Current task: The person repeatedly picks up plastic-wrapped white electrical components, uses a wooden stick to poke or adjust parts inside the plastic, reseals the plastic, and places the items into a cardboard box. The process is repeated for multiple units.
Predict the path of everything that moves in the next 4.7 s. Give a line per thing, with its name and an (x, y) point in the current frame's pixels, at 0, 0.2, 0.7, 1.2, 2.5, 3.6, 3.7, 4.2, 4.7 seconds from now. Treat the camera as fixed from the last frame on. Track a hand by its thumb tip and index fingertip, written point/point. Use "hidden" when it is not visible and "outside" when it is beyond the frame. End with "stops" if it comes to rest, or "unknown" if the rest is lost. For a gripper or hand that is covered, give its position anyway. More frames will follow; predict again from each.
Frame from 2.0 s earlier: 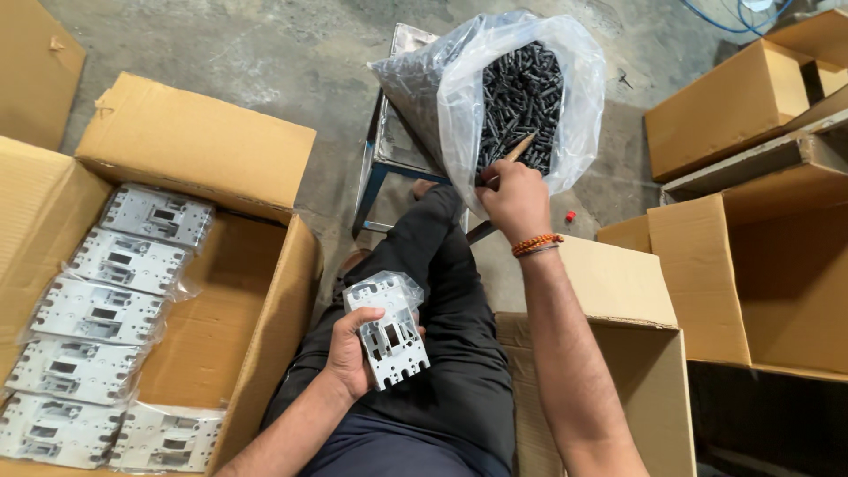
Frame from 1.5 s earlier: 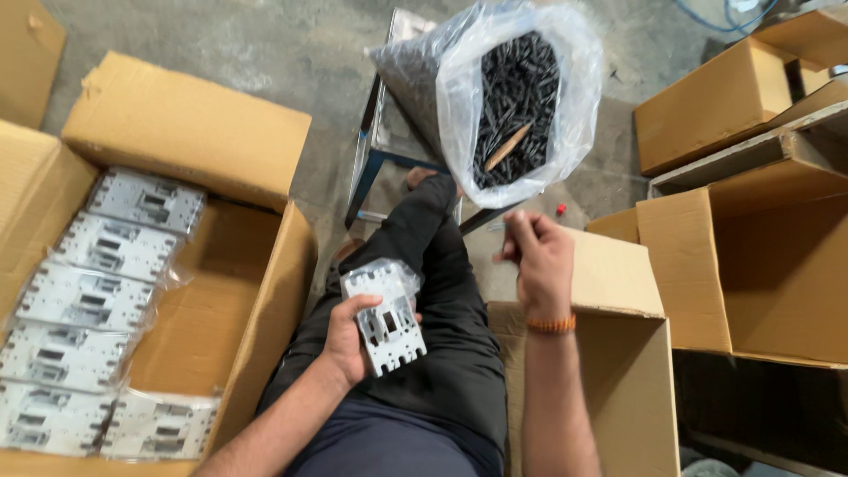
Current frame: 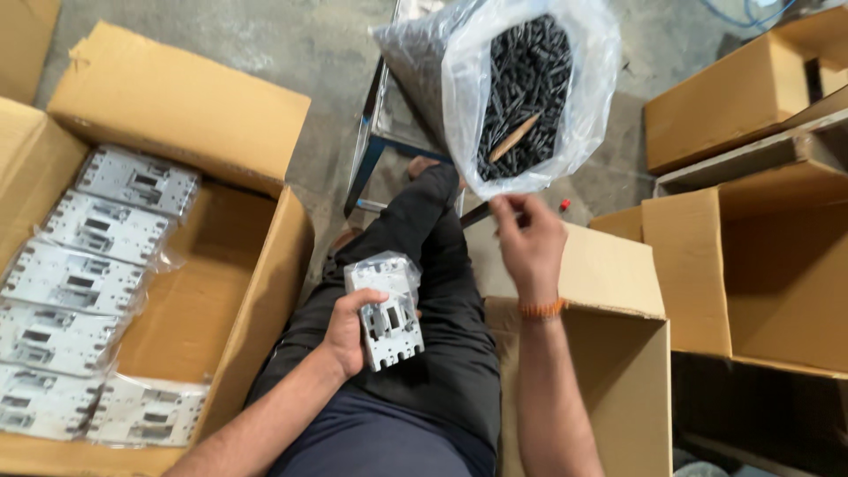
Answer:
white circuit breaker housing in plastic wrap: (386, 314) (384, 314) (385, 314) (386, 303) (388, 306) (400, 310) (402, 306) (424, 307) (434, 303)
pointed wooden stick tool: (514, 136) (519, 131) (526, 221) (462, 321) (466, 323) (495, 127) stops
left hand: (382, 297)/(408, 290) (378, 296)/(402, 289) (379, 295)/(407, 288) (382, 286)/(408, 278) (384, 292)/(408, 283) (383, 292)/(404, 271) (380, 278)/(396, 264) (430, 340)/(417, 282) (426, 336)/(421, 299)
right hand: (497, 201)/(499, 200) (494, 139)/(516, 152) (530, 236)/(529, 228) (474, 321)/(478, 310) (472, 317)/(480, 314) (427, 343)/(425, 318) (432, 341)/(433, 314) (445, 342)/(447, 313) (451, 339)/(455, 313)

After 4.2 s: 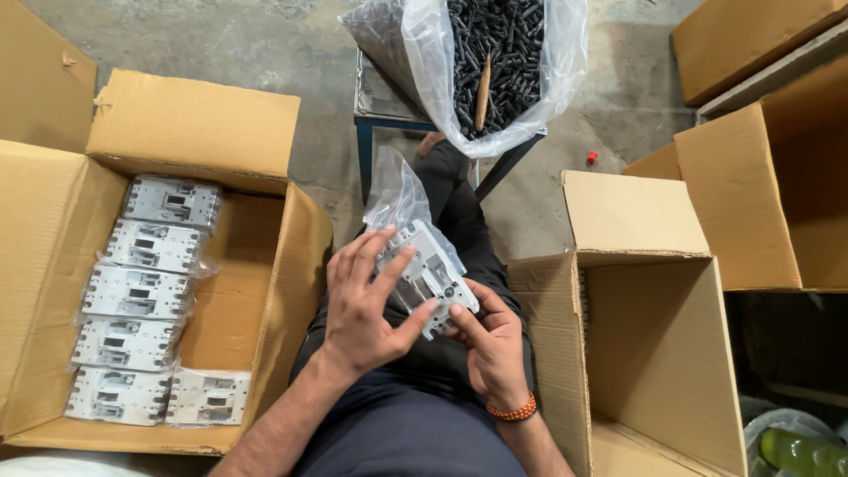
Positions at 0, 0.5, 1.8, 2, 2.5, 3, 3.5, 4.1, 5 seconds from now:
white circuit breaker housing in plastic wrap: (427, 276) (439, 272) (444, 273) (463, 279) (474, 302) (481, 296) (463, 333) (446, 345) (574, 331)
left hand: (432, 304)/(410, 250) (431, 303)/(423, 268) (451, 300)/(452, 285) (477, 311)/(479, 295) (455, 292)/(456, 285) (451, 294)/(460, 292) (490, 344)/(484, 311) (443, 317)/(436, 303) (617, 207)/(621, 171)
right hand: (456, 309)/(457, 282) (461, 306)/(465, 282) (481, 306)/(510, 270) (477, 312)/(510, 266) (509, 314)/(517, 292) (530, 315)/(541, 265) (486, 307)/(477, 302) (462, 326)/(459, 295) (623, 312)/(606, 306)

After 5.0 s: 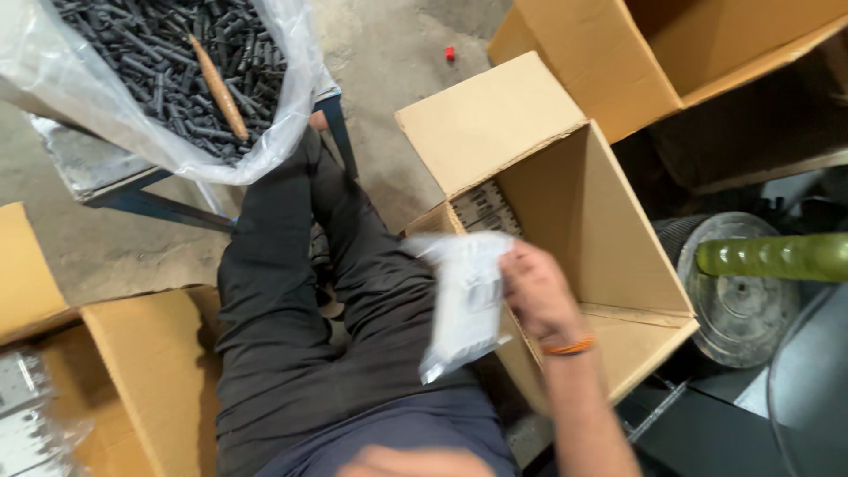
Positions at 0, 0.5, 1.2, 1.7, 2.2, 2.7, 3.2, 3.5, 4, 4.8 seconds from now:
white circuit breaker housing in plastic wrap: (464, 302) (539, 262) (513, 261) (513, 253) (510, 264) hidden hidden hidden hidden hidden
white circuit breaker housing in plastic wrap: outside outside outside outside outside outside outside outside outside (271, 358)
right hand: (499, 258)/(485, 254) (557, 242)/(552, 246) (528, 252)/(525, 253) (522, 237)/(524, 246) (494, 255)/(505, 264) (559, 189)/(558, 185) (359, 313)/(357, 309) (363, 283)/(353, 287) (341, 299)/(333, 304) (298, 348)/(273, 314)

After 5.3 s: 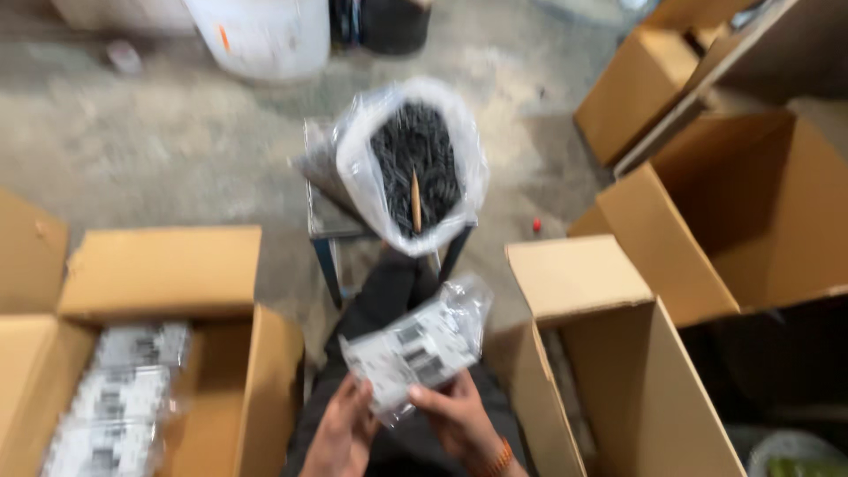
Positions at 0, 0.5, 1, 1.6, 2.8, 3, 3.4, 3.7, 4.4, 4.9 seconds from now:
white circuit breaker housing in plastic wrap: (413, 354) (383, 391) (375, 390) (385, 400) (385, 391) (358, 389) (363, 396) (363, 399) (369, 386) (372, 387)
small black plastic pin: hidden hidden hidden hidden hidden hidden hidden hidden (414, 384) (394, 400)
left hand: (363, 388)/(374, 365) (353, 384)/(366, 376) (347, 379)/(359, 375) (344, 373)/(368, 381) (355, 398)/(351, 354) (350, 376)/(375, 360) (362, 373)/(388, 371) (363, 373)/(391, 374) (371, 376)/(399, 366) (380, 379)/(398, 369)
right hand: (417, 399)/(422, 352) (453, 402)/(456, 385) (436, 423)/(437, 409) (452, 408)/(443, 395) (437, 408)/(421, 398) (401, 421)/(391, 411) (431, 270)/(434, 261) (419, 236)/(416, 226) (427, 373)/(429, 375) (398, 398)/(404, 395)

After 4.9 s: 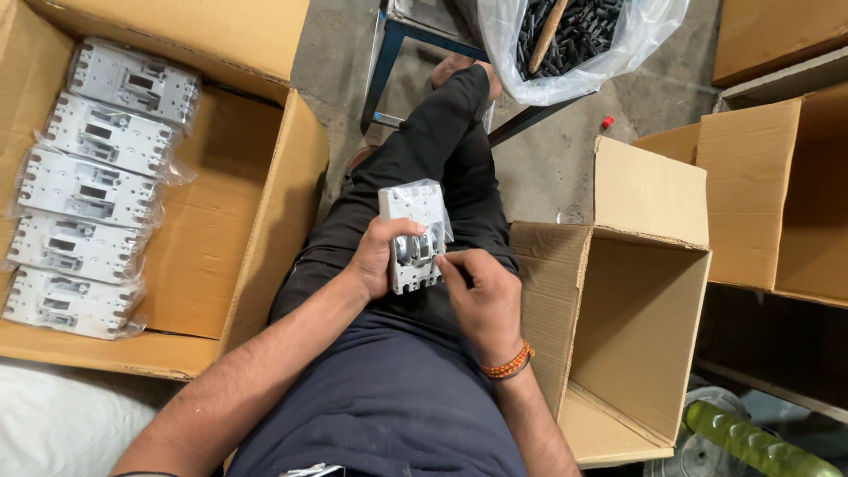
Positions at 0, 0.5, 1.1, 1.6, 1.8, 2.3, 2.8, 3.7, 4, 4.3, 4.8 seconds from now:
pointed wooden stick tool: (547, 34) (547, 34) (547, 35) (573, 117) (521, 232) (484, 245) (473, 253) (478, 254) (497, 247) (549, 144) (544, 10)
left hand: (416, 226)/(434, 220) (416, 232)/(432, 219) (402, 221)/(427, 219) (401, 216)/(428, 214) (405, 211)/(430, 206) (407, 209)/(431, 207) (411, 213)/(432, 211) (404, 217)/(426, 208) (405, 217)/(429, 207) (404, 217)/(431, 210) (398, 207)/(424, 205)
right hand: (441, 258)/(447, 256) (442, 264)/(445, 258) (529, 62)/(555, 64) (579, 143)/(582, 132) (546, 222)/(541, 213) (498, 246)/(499, 233) (469, 252)/(484, 243) (475, 248)/(487, 244) (503, 242)/(511, 239) (566, 152)/(573, 158) (493, 215)/(493, 194)

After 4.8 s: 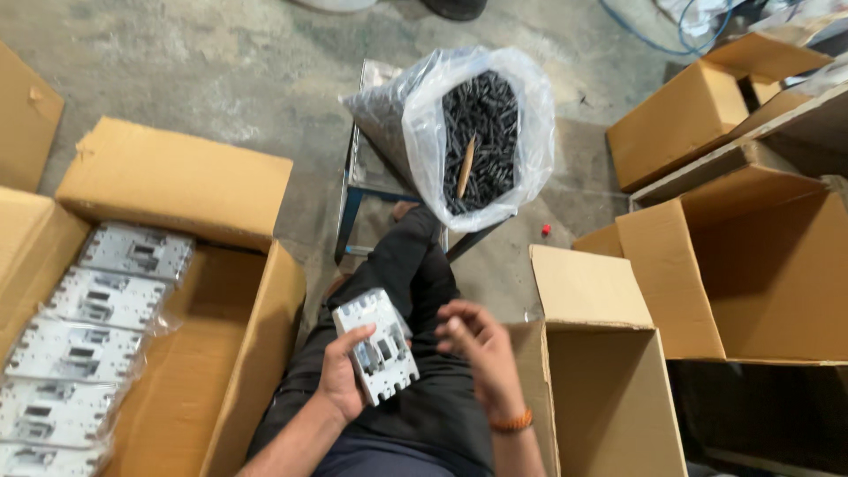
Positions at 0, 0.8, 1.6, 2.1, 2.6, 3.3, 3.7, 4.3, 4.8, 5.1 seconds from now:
white circuit breaker housing in plastic wrap: (376, 347) (399, 347) (414, 343) (415, 347) (440, 373) (474, 394) (440, 399) (466, 395) (605, 434) (549, 459)
left hand: (370, 328)/(394, 323) (408, 356)/(375, 313) (395, 352)/(394, 333) (432, 370)/(433, 355) (425, 370)/(426, 361) (464, 396)/(455, 367) (447, 412)/(443, 368) (447, 391)/(444, 374) (457, 373)/(452, 359) (453, 371)/(451, 360)
right hand: (452, 321)/(449, 303) (427, 380)/(426, 357) (426, 388)/(436, 363) (462, 380)/(465, 366) (478, 380)/(483, 350) (471, 402)/(448, 365) (462, 362)/(448, 356) (513, 407)/(505, 374) (615, 440)/(627, 446) (558, 453)/(559, 460)

